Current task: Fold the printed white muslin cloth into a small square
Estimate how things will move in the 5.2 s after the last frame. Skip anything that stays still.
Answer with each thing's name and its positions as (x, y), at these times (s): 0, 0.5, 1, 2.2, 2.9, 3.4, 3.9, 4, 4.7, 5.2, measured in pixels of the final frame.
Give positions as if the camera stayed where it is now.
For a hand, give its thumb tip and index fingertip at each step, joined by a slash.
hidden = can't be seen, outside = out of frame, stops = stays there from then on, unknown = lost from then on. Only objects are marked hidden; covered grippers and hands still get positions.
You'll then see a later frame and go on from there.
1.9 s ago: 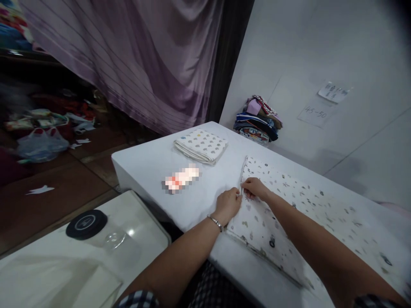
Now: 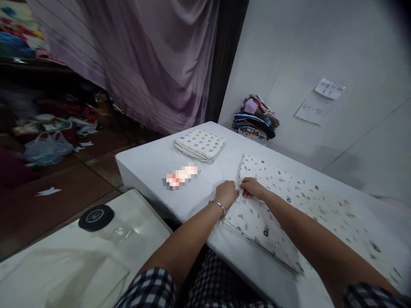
printed white muslin cloth: (292, 202) (292, 202) (292, 201) (273, 206) (271, 207) (273, 208) (271, 207) (272, 208) (290, 193) (295, 208)
right hand: (240, 188)/(240, 186) (240, 188)/(240, 187) (235, 185)/(237, 189) (240, 159)/(243, 160) (240, 158)/(242, 159) (243, 161)/(245, 165) unknown

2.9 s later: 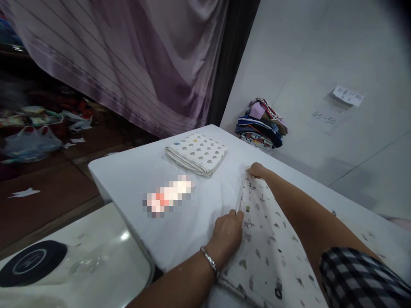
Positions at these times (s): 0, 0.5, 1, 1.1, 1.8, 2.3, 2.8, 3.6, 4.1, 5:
printed white muslin cloth: (281, 240) (283, 242) (282, 241) (282, 241) (308, 225) (317, 250) (320, 247) (308, 240) (307, 243) (321, 253)
left hand: (236, 225)/(240, 223) (237, 223)/(240, 222) (237, 223)/(240, 222) (237, 223)/(240, 222) (235, 223)/(237, 220) (236, 220)/(236, 219) (235, 217)/(230, 218) (252, 169)/(247, 170) (248, 165)/(244, 166) (272, 197)/(267, 187)
right hand: (244, 171)/(247, 172) (247, 176)/(250, 180) unknown

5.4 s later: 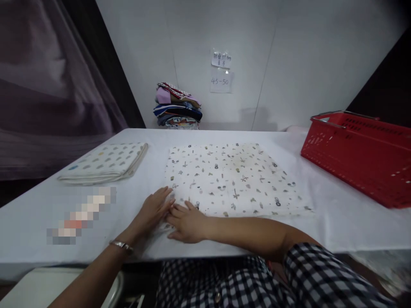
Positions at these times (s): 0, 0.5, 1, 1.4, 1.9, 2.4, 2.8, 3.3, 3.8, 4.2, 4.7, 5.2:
left hand: (172, 200)/(172, 191) (182, 219)/(184, 210) (206, 222)/(208, 221) (205, 219)/(208, 217) (224, 222)/(227, 224) (228, 218)/(230, 219) (228, 216)/(232, 214) (227, 221)/(230, 220) (227, 218)/(228, 219) (225, 221)/(226, 217) (219, 219)/(220, 220) (221, 221)/(218, 226)
right hand: (167, 238)/(165, 218) (253, 238)/(243, 221) (249, 222)/(243, 219) (248, 215)/(244, 215) (247, 215)/(242, 214) (247, 216)/(241, 214) (247, 216)/(241, 214) (246, 221)/(240, 217) (239, 218)/(235, 213) (239, 215)/(235, 212) (239, 217)/(235, 213) (230, 219)/(227, 218)

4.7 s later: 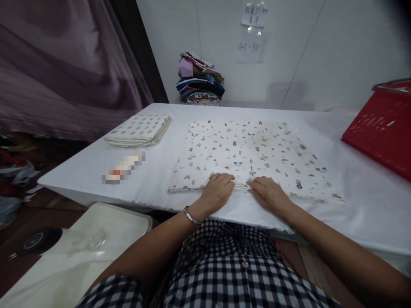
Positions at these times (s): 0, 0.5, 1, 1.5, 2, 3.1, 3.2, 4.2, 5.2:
left hand: (232, 188)/(232, 189) (233, 189)/(230, 193) (231, 189)/(231, 191) (215, 190)/(217, 190) (167, 195)/(175, 187) (176, 191)/(175, 187) (181, 195)/(181, 188) (185, 191)/(191, 187) (223, 186)/(229, 184)
right hand: (252, 189)/(248, 186) (242, 190)/(239, 189) (237, 190)/(239, 194) (236, 193)/(231, 190) (235, 193)/(230, 190) (235, 193)/(229, 190) (235, 193)/(229, 189) (235, 192)/(229, 191) (282, 195)/(274, 190)

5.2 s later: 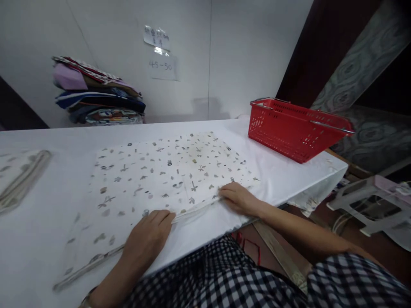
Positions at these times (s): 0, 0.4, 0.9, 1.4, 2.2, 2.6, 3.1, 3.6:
left hand: (166, 223)/(174, 216) (169, 222)/(175, 215) (169, 222)/(176, 216) (168, 222)/(176, 216) (166, 228)/(176, 224) (142, 237)/(154, 228) (72, 280)/(95, 255) (60, 290)/(80, 265)
right hand: (225, 199)/(219, 198) (261, 174)/(262, 179) (260, 175)/(262, 178) (256, 175)/(262, 178) unknown

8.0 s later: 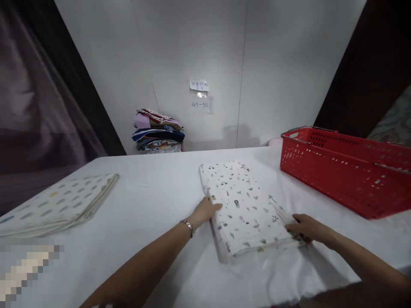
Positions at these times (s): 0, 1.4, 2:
printed white muslin cloth: (241, 202) (188, 215) (188, 214)
left hand: (221, 205)/(213, 202) outside/(170, 282) outside/(176, 294)
right hand: (285, 226)/(288, 225) (238, 177)/(241, 179) (237, 179)/(240, 180)

